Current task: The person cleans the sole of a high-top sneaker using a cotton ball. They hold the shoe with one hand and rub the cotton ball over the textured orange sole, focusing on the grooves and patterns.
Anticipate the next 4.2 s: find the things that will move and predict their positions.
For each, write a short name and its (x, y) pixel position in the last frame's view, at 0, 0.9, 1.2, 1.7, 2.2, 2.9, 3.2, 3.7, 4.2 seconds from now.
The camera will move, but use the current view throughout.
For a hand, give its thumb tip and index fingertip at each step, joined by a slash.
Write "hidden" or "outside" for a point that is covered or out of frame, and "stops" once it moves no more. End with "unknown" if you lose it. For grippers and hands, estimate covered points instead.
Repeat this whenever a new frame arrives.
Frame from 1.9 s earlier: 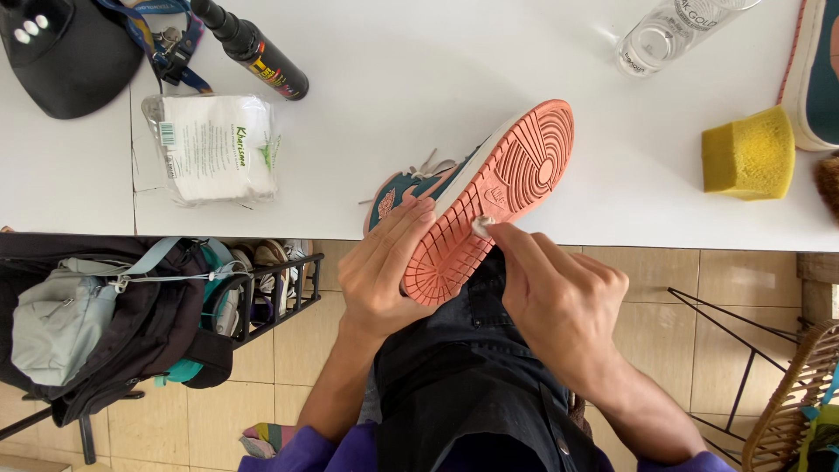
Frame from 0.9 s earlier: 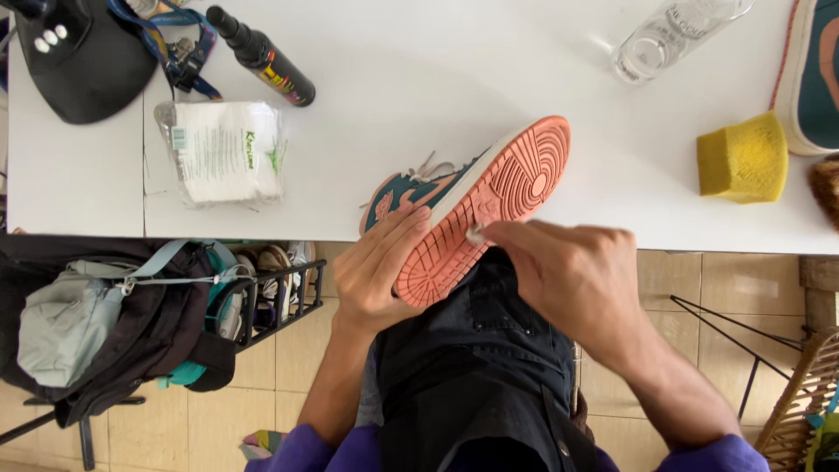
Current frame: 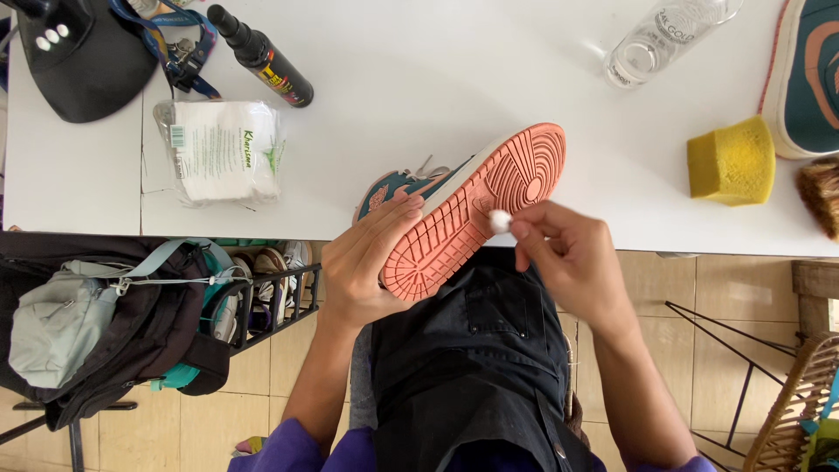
white cotton ball: (499, 220) (485, 220) (476, 232) (496, 218) (466, 220) (478, 226) (479, 231) (481, 219) (485, 237)
left hand: (449, 255)/(424, 212) (467, 257)/(444, 218) (462, 261)/(434, 217) (439, 270)/(411, 195) (454, 281)/(413, 204) (457, 269)/(426, 216) (458, 266)/(429, 219) (459, 274)/(433, 223) (463, 271)/(437, 228)
right hand: (516, 227)/(502, 227) (503, 225)/(504, 237) (497, 233)/(492, 242) (511, 225)/(501, 210) (488, 237)/(474, 235) (505, 227)/(492, 235) (503, 239)/(494, 246) (511, 221)/(500, 232) (507, 242)/(493, 247)

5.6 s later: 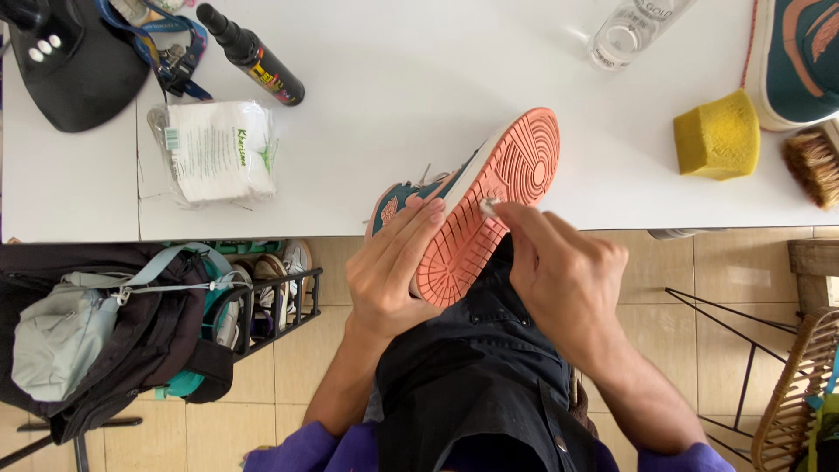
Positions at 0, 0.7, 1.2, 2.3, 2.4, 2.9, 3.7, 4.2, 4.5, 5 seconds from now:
white cotton ball: (489, 207) (481, 211) (480, 219) (497, 215) (500, 223) (517, 215) (501, 219) (502, 218) (501, 230) (495, 223)
left hand: (460, 249)/(448, 215) (460, 249)/(441, 213) (465, 254)/(437, 213) (454, 302)/(445, 220) (444, 258)/(451, 226) (465, 266)/(451, 222) (466, 294)/(444, 223) (466, 269)/(450, 222) (466, 270)/(452, 224) (468, 251)/(453, 208)
right hand: (507, 220)/(495, 222) (508, 222)/(495, 227) (505, 225)/(499, 229) (537, 212)/(524, 235) (556, 234)/(509, 229) (538, 213)/(525, 232) (528, 212)/(529, 231) (541, 213)/(519, 228) (521, 230)/(522, 241) (514, 224)/(502, 238)

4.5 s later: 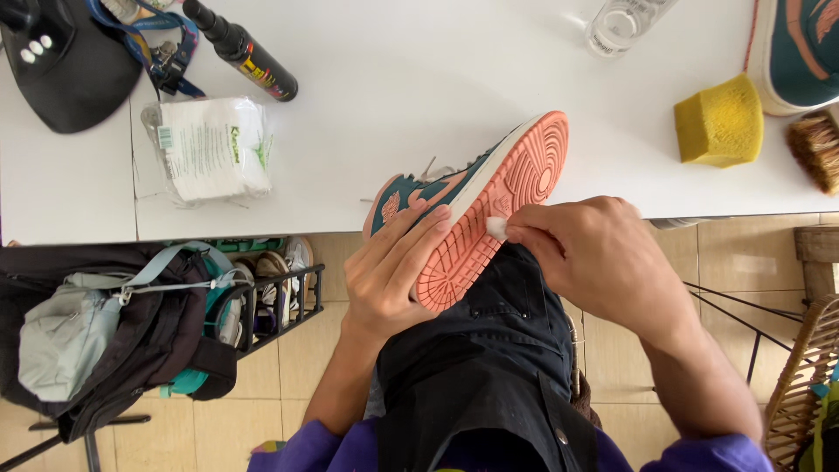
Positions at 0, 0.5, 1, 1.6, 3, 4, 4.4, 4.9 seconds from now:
white cotton ball: (497, 228) (490, 221) (495, 220) (489, 219) (475, 196) (510, 184) (478, 201) (506, 211)
left hand: (460, 269)/(445, 223) (462, 250)/(446, 208) (457, 249)/(449, 216) (453, 247)/(440, 215) (455, 237)/(428, 194) (451, 245)/(420, 197) (459, 247)/(429, 203) (446, 255)/(436, 218)
right hand: (517, 227)/(518, 239) (509, 222)/(498, 236) (512, 226)/(516, 245) (508, 229)/(517, 242) (492, 205)/(495, 220) (525, 188)/(515, 195) (494, 210)/(492, 212) (531, 212)/(518, 222)

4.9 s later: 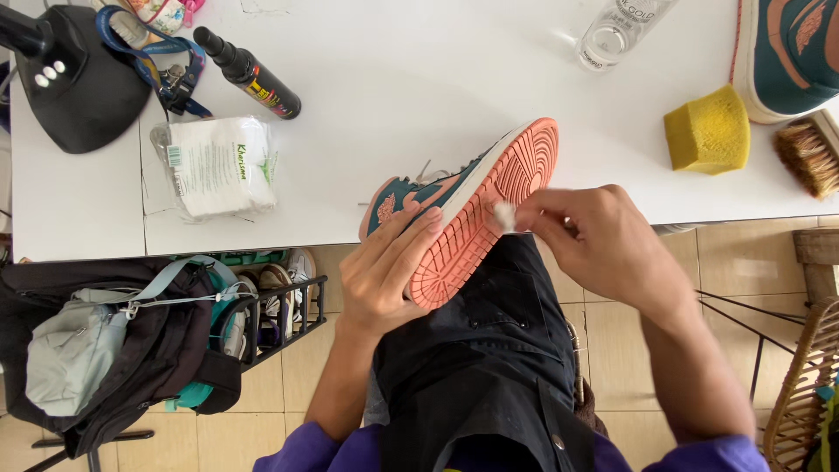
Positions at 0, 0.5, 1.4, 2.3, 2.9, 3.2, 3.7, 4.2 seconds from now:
teal high-top sneaker with orange sole: (465, 212) (473, 208) (465, 215) (450, 229) (446, 226) (446, 217) (453, 194) (455, 188)
white cotton ball: (503, 216) (500, 215) (488, 226) (498, 207) (457, 218) (449, 209) (463, 180) (484, 176)
left hand: (446, 261)/(436, 225) (463, 264)/(449, 222) (456, 265)/(446, 232) (408, 270)/(404, 188) (409, 270)/(399, 189) (418, 265)/(398, 187) (437, 249)/(405, 169) (440, 244)/(406, 166)
right hand: (528, 217)/(516, 227) (522, 217)/(516, 220) (499, 232)/(492, 238) (520, 213)/(505, 218) (475, 217)/(472, 230) (466, 216)/(474, 228) (479, 189)/(483, 199) (499, 184)/(500, 199)

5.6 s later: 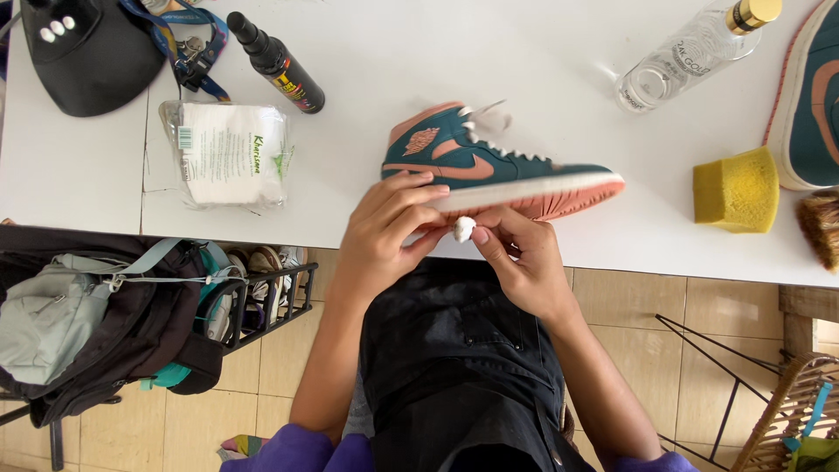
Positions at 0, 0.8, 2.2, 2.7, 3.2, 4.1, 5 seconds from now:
teal high-top sneaker with orange sole: (482, 173) (485, 178) (485, 178) (485, 178) (485, 178) (483, 175) (467, 217)
white cotton ball: (464, 229) (460, 267) (474, 253) (459, 253) (453, 269) (645, 186) (500, 204)
left hand: (455, 215)/(445, 219) (472, 302)/(454, 249) (485, 284)/(471, 254) (464, 265)/(458, 249) (453, 284)/(447, 267) (406, 226)/(378, 189) (443, 269)/(420, 174)
right hand: (476, 226)/(469, 237) (469, 266)/(460, 261) (489, 255)/(481, 263) (485, 257)/(471, 260) (457, 290)/(455, 273) (648, 189)/(650, 185) (515, 198)/(500, 209)

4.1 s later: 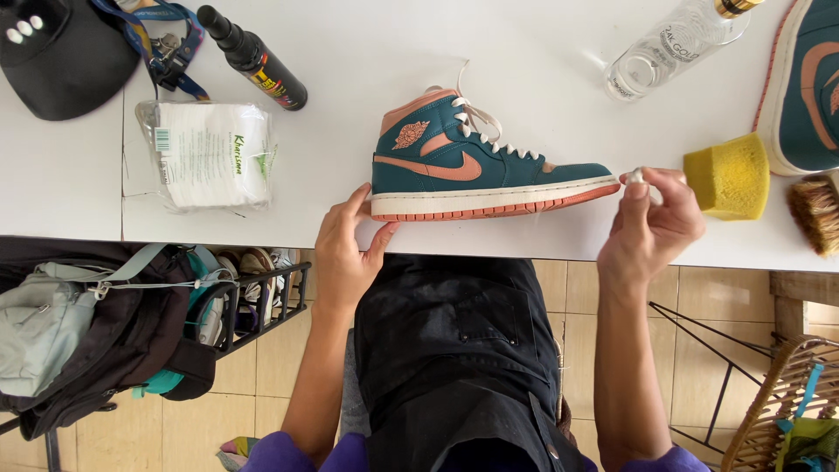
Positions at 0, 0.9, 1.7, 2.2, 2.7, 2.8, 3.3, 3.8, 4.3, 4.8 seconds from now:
teal high-top sneaker with orange sole: (472, 170) (455, 215) (449, 206) (452, 199) (451, 200) (450, 202) (449, 204) (452, 207) (450, 211) (466, 206)
white cotton ball: (636, 177) (488, 200) (396, 222) (424, 208) (416, 208) (389, 207) (395, 214) (421, 213) (411, 217) (400, 221)
left hand: (395, 224)/(365, 188) (431, 268)/(405, 172) (425, 261)/(413, 168) (428, 257)/(415, 162) (423, 253)/(412, 162) (422, 256)/(412, 165) (428, 258)/(417, 171) (432, 259)/(418, 169) (432, 263)/(422, 175) (436, 263)/(427, 169)
right hand: (639, 180)/(641, 176) (503, 194)/(488, 206) (442, 230)/(407, 232) (478, 228)/(433, 214) (469, 219)/(427, 214) (436, 216)/(401, 216) (444, 201)/(402, 222) (466, 208)/(435, 223) (437, 200)/(413, 227) (445, 219)/(405, 231)

